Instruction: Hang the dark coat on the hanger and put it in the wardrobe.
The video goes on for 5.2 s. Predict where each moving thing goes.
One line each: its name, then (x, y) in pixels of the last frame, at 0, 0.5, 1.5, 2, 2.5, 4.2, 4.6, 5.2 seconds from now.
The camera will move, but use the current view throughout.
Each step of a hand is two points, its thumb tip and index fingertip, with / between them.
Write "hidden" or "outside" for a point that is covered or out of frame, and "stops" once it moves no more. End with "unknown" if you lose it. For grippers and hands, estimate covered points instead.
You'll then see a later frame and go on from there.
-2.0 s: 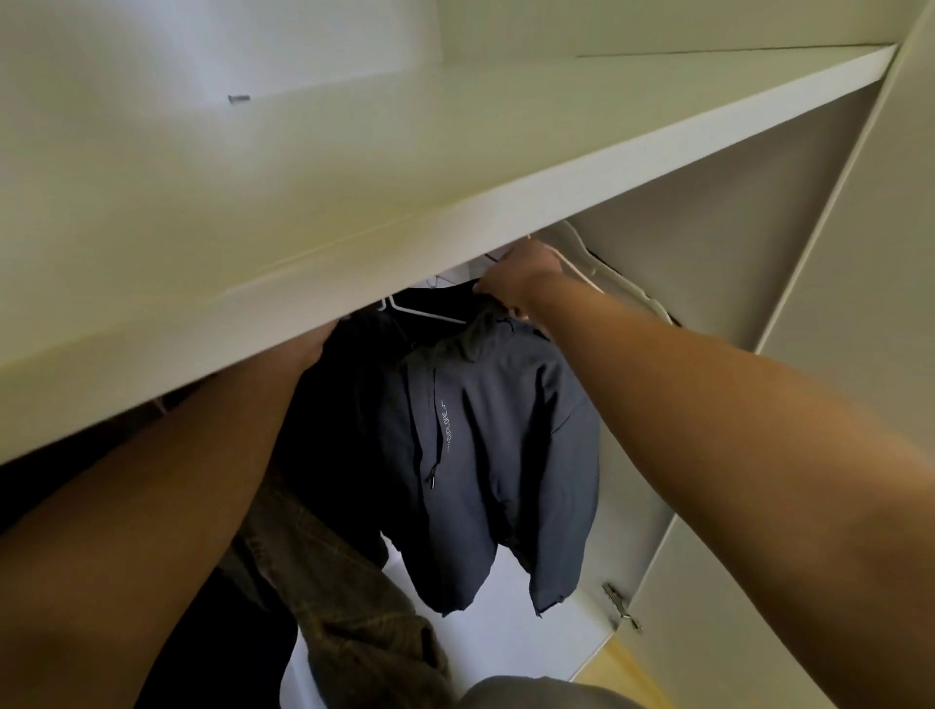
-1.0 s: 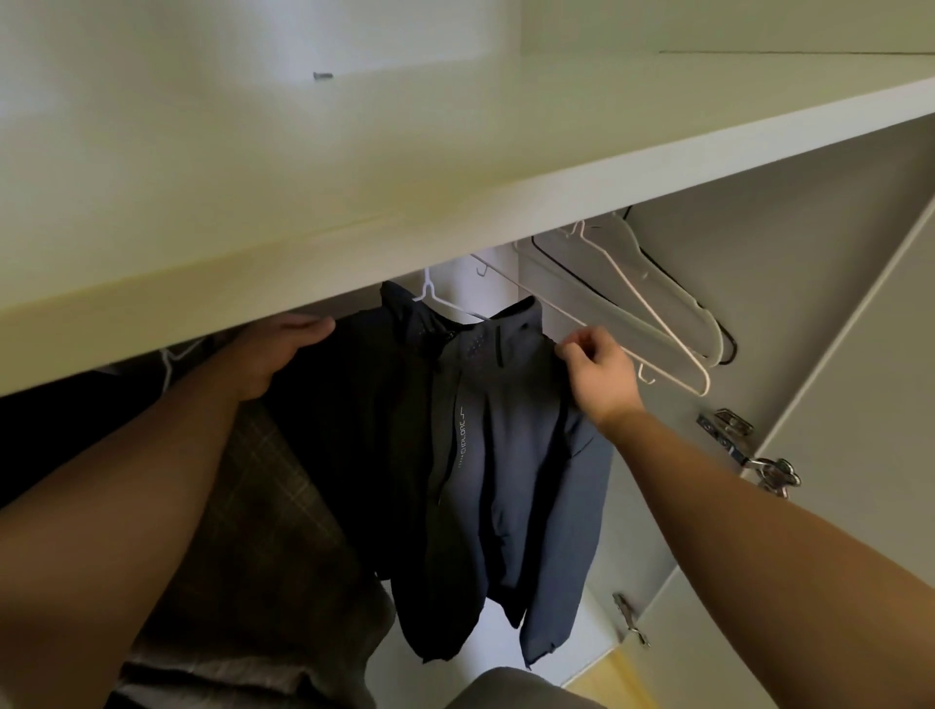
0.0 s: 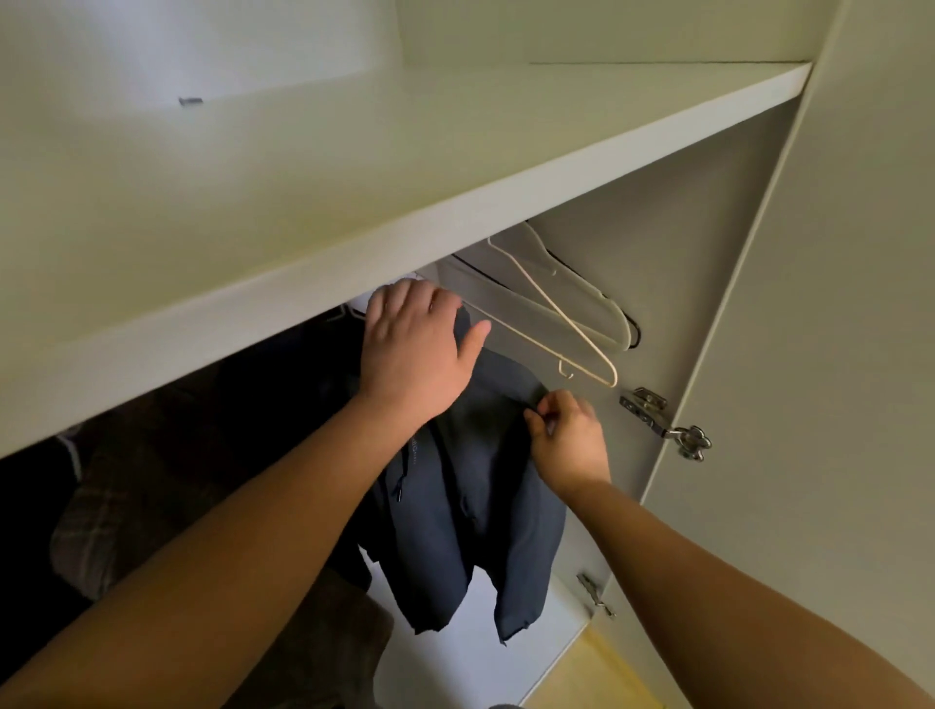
dark navy coat: (438, 468) (440, 475) (404, 465) (381, 474) (385, 478) (378, 482) stops
white wire hanger: (351, 310) (343, 313) (350, 321) (350, 311) (377, 308) (364, 304) (355, 318) (352, 311)
left hand: (481, 324)/(448, 313) (446, 320)/(422, 340) (348, 332)/(320, 338) (235, 348)/(241, 353) (238, 418)/(245, 409) (275, 286)/(254, 332) unknown
right hand: (531, 414)/(541, 415) (535, 383)/(538, 393) (493, 374)/(494, 376) (426, 381)/(418, 338) (293, 350)/(308, 357) (398, 279)/(422, 319) (411, 308)/(412, 316) (423, 310)/(422, 310)

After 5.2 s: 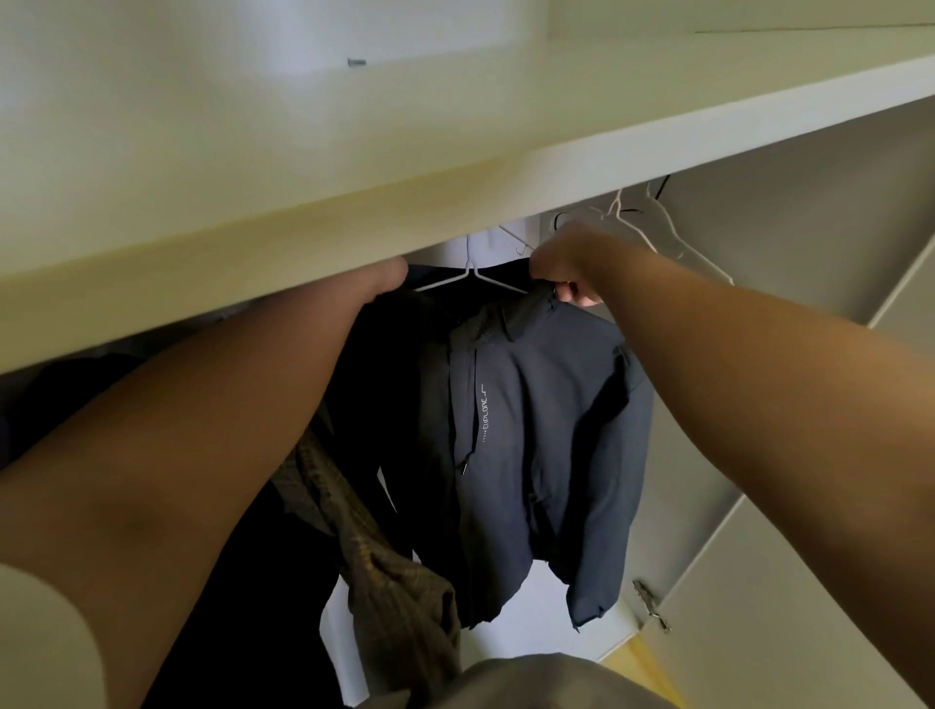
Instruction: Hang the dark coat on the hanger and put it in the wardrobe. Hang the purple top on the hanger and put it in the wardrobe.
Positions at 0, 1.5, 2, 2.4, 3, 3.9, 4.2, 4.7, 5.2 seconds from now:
dark navy coat: (482, 431) (505, 457) (525, 465) (508, 494) (461, 366) (461, 366) (461, 366) (461, 366) hidden
white wire hanger: (472, 270) (464, 278) (462, 259) (430, 273) (383, 287) (383, 287) (383, 287) hidden hidden
pink wire hanger: (619, 227) (619, 227) (619, 227) (619, 227) (648, 251) (638, 241) (680, 239) outside hidden
left hand: (387, 255)/(397, 279) (358, 332)/(357, 322) (525, 335)/(551, 295) (506, 367)/(505, 364) (553, 329)/(567, 326) (694, 248)/(675, 232) (724, 232)/(732, 232) outside unknown
right hand: (549, 273)/(551, 272) (645, 388)/(619, 343) (587, 389)/(586, 387) (525, 427)/(527, 437) (677, 331)/(701, 303) (742, 318)/(729, 334) (817, 327)/(800, 343) outside unknown

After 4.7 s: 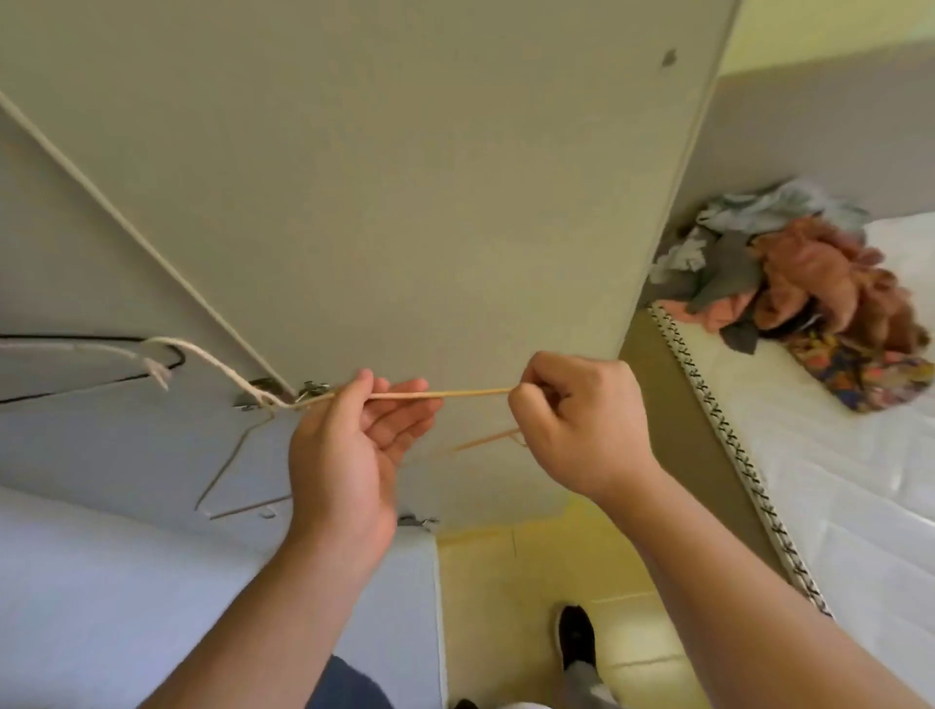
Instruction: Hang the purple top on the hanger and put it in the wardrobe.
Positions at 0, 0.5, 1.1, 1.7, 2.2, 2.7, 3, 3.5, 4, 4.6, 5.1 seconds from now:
pink wire hanger: (314, 431) (852, 435) outside (889, 281) (889, 275) (928, 282) outside outside outside outside outside
purple top: (741, 336) (741, 336) (741, 336) (741, 336) (746, 335) (863, 271) outside outside outside outside outside
left hand: (368, 374)/(384, 387) (873, 418)/(899, 440) outside unknown
right hand: (536, 390)/(538, 413) outside outside (917, 314)/(916, 300) (921, 297)/(920, 282) outside outside outside outside outside outside

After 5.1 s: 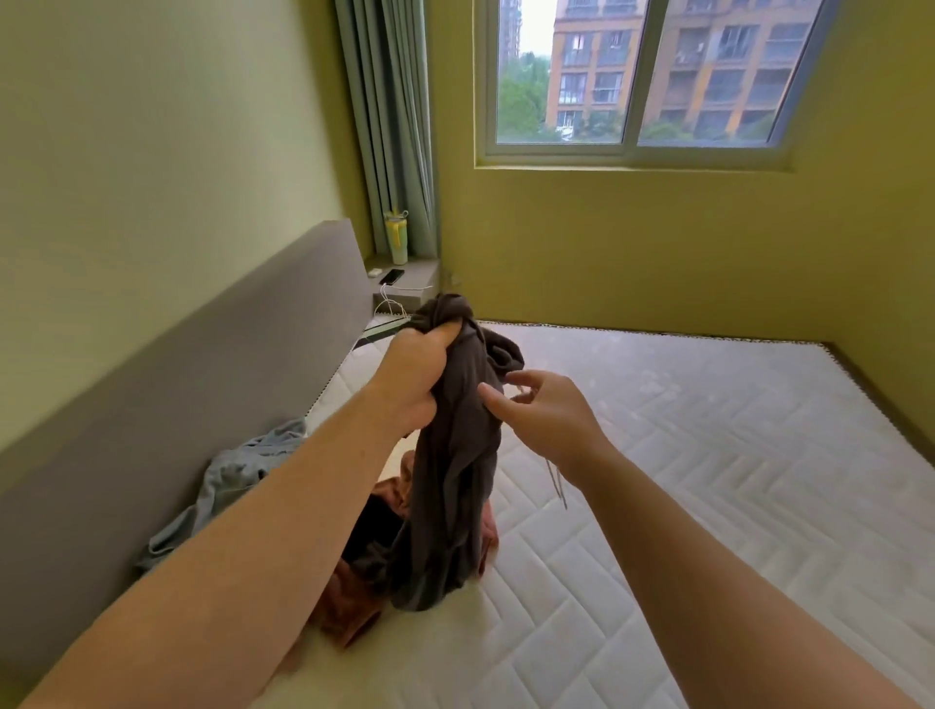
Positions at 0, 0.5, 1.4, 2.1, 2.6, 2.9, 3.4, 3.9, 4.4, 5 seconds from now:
pink wire hanger: (555, 475) (595, 490) (667, 515) hidden hidden hidden hidden hidden hidden (575, 535)
purple top: (453, 453) (509, 468) (499, 475) (510, 524) (507, 466) (504, 447) (526, 449) (498, 468) (503, 456) (476, 498)
left hand: (462, 320)/(471, 328) (439, 353)/(470, 341) (468, 285)/(477, 308) (503, 388)/(515, 378) (388, 397)/(409, 395) (397, 360)/(405, 355) (424, 308)/(431, 331) (356, 377)/(372, 376) (366, 344)/(394, 363) (461, 372)/(467, 364)
right hand: (479, 380)/(500, 371) (553, 373)/(548, 391) (623, 411)/(630, 373) (525, 413)/(530, 427) (628, 351)/(624, 355) (640, 367)/(637, 371) (646, 385)/(645, 388) (666, 390)/(662, 389) (632, 394)/(627, 398) (529, 462)/(531, 427)

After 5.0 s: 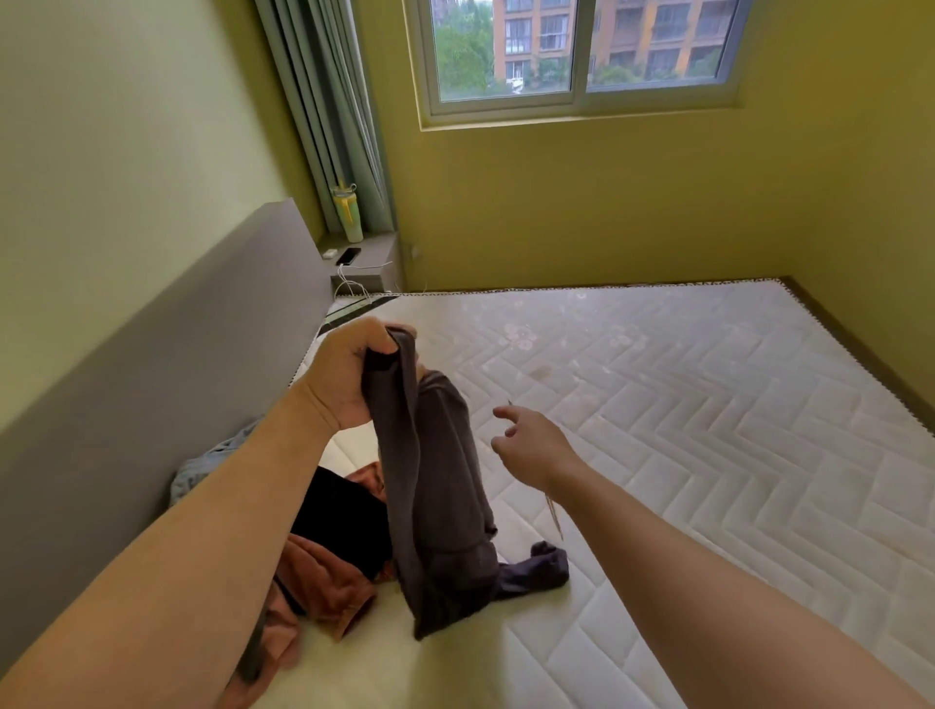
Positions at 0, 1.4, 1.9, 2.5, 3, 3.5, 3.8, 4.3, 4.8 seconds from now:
pink wire hanger: (549, 504) hidden (644, 387) (651, 539) (630, 514) (609, 489) (597, 474) (670, 469) outside
purple top: (435, 490) (536, 473) (545, 450) (536, 417) (538, 517) (512, 492) (503, 488) (602, 484) (763, 488)
left hand: (402, 359)/(412, 349) (557, 334)/(586, 325) (511, 230)/(518, 247) (539, 204)/(568, 199) (558, 396)/(567, 371) (558, 335)/(564, 339) (448, 312)/(470, 284) (560, 352)/(606, 340) (866, 316)/(888, 316)
right hand: (496, 438)/(496, 401) (568, 434)/(576, 439) (649, 419)/(665, 394) (571, 450)/(571, 448) (568, 379)/(573, 384) (524, 443)/(529, 413) (560, 394)/(556, 408) (645, 365)/(639, 374) outside

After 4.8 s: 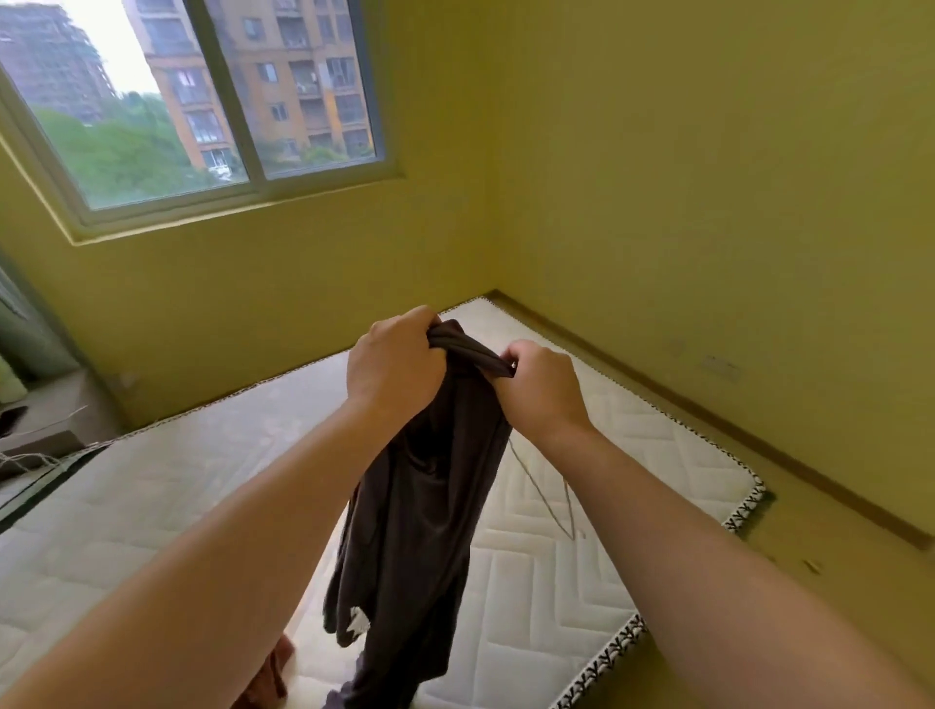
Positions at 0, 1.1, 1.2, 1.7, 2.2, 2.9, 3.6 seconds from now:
pink wire hanger: (545, 482) outside outside hidden hidden outside hidden
purple top: (416, 504) outside outside hidden hidden hidden outside
right hand: (488, 362)/(499, 379) outside outside unknown

